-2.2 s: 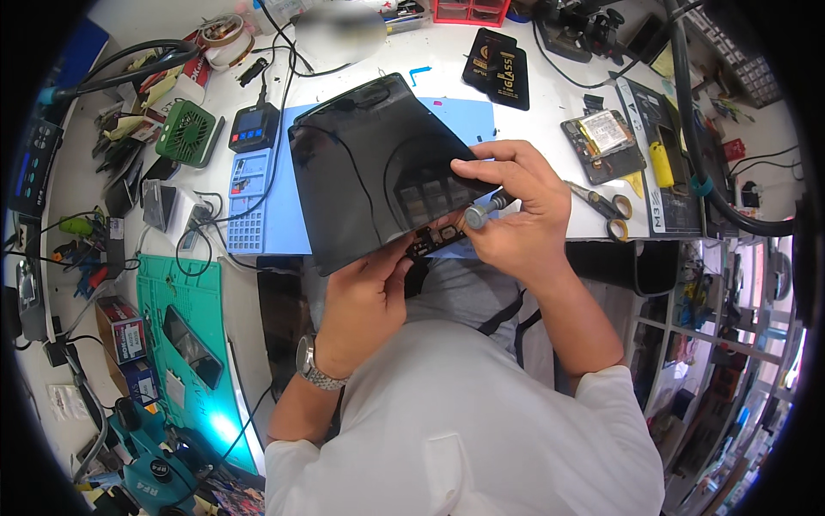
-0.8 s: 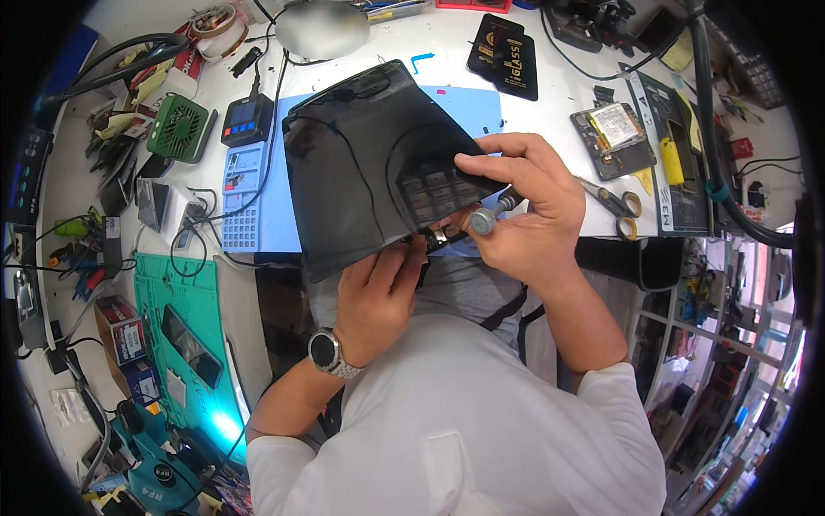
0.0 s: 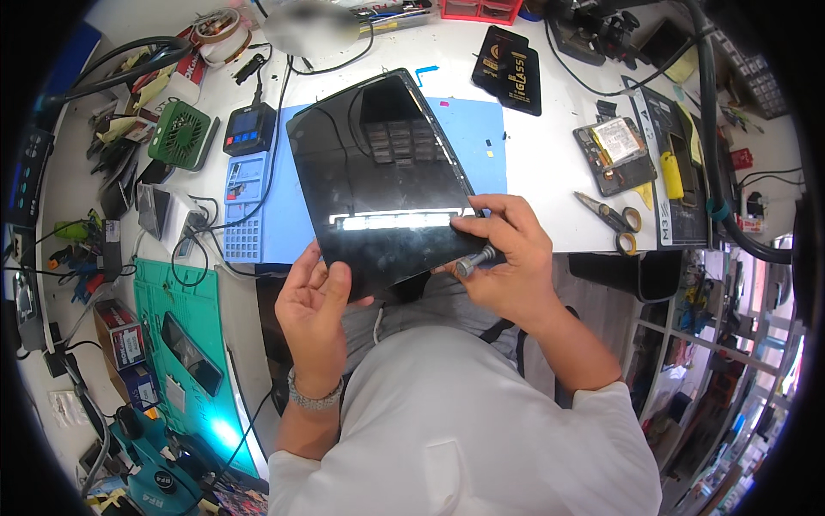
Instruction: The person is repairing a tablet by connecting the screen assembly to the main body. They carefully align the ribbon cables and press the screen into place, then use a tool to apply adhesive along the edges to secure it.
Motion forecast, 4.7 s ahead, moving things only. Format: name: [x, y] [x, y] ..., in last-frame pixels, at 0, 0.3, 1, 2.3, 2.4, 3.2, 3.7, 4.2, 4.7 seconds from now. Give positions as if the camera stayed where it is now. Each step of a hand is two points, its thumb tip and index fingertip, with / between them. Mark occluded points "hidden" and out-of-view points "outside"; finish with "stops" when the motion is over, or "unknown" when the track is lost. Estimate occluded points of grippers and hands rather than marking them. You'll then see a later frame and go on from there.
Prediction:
black glossy tablet screen: [380, 181] [375, 171] [380, 153] stops
gray precision screwdriver: [477, 261] [472, 270] [513, 228] [255, 129] [258, 129] [475, 214] [470, 213] [467, 216] [433, 235]
left hand: [342, 272]/[326, 237] [313, 241]/[303, 214] [298, 167]/[287, 146] [296, 228]/[291, 220] [296, 228]/[292, 219] [395, 284]/[414, 271] [404, 282]/[421, 265] unknown
right hand: [450, 261]/[460, 219] [456, 266]/[453, 235] [485, 225]/[477, 209] [252, 147]/[249, 110] [254, 145]/[251, 108] [472, 222]/[506, 180] [467, 223]/[496, 181] [460, 230]/[484, 193] [429, 249]/[431, 224]

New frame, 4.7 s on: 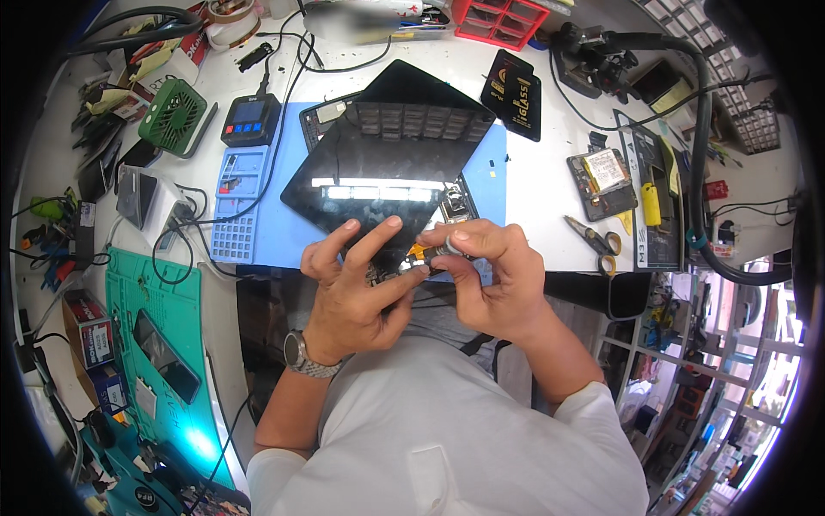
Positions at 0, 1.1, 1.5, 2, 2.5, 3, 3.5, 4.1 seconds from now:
gray precision screwdriver: [442, 249] [449, 248] [454, 250] [457, 254] [448, 251] [455, 236] [257, 141] [267, 122]
left hand: [405, 290]/[419, 276] [416, 283]/[424, 274] [419, 283]/[431, 272] [424, 284]/[432, 270] [401, 286]/[426, 273] [404, 287]/[429, 268] [419, 299]/[425, 277] [413, 298]/[413, 276]
right hand: [434, 262]/[445, 238] [438, 261]/[464, 234] [460, 254]/[484, 239] [452, 262]/[475, 244] [444, 260]/[457, 241] [442, 249]/[457, 199] [248, 162]/[242, 118] [258, 138]/[254, 98]

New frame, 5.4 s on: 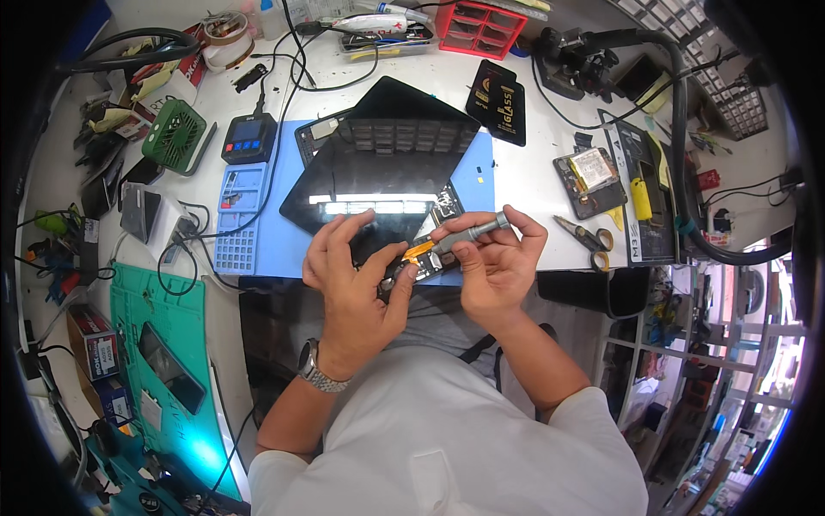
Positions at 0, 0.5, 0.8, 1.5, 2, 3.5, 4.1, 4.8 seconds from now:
gray precision screwdriver: [467, 235] [467, 234] [467, 235] [470, 259] [448, 273] [478, 241] [473, 230] [474, 230]
left hand: [408, 271]/[399, 251] [406, 269]/[404, 258] [402, 273]/[401, 262] [402, 296]/[406, 283] stops
right hand: [456, 246]/[501, 206] [452, 246]/[498, 206] [451, 247]/[499, 209] [458, 269]/[496, 235] [455, 279]/[450, 262] [461, 254]/[500, 216] [461, 236]/[490, 207] [461, 234]/[489, 207]

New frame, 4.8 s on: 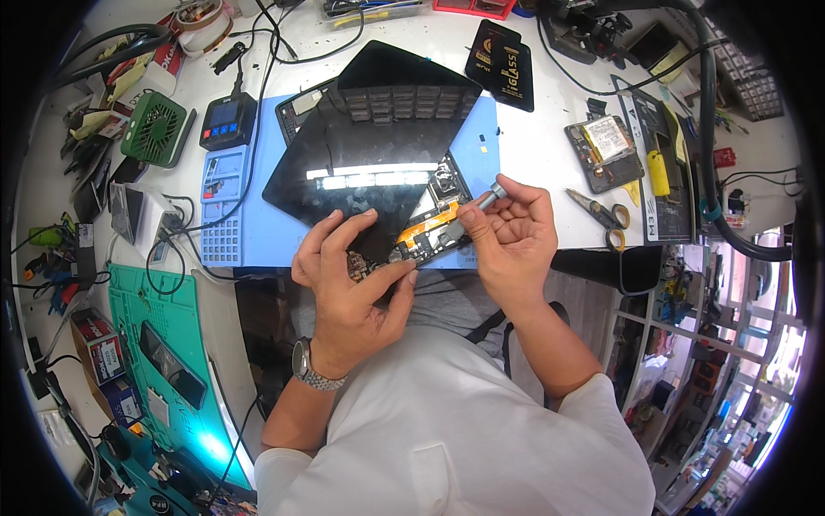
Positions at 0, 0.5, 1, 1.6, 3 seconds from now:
gray precision screwdriver: [477, 206] [481, 205] [484, 205] [483, 220] [421, 254]
right hand: [463, 211]/[494, 180] [465, 210]/[498, 181] [468, 211]/[501, 181] [462, 231]/[505, 195] [429, 272]/[429, 246]

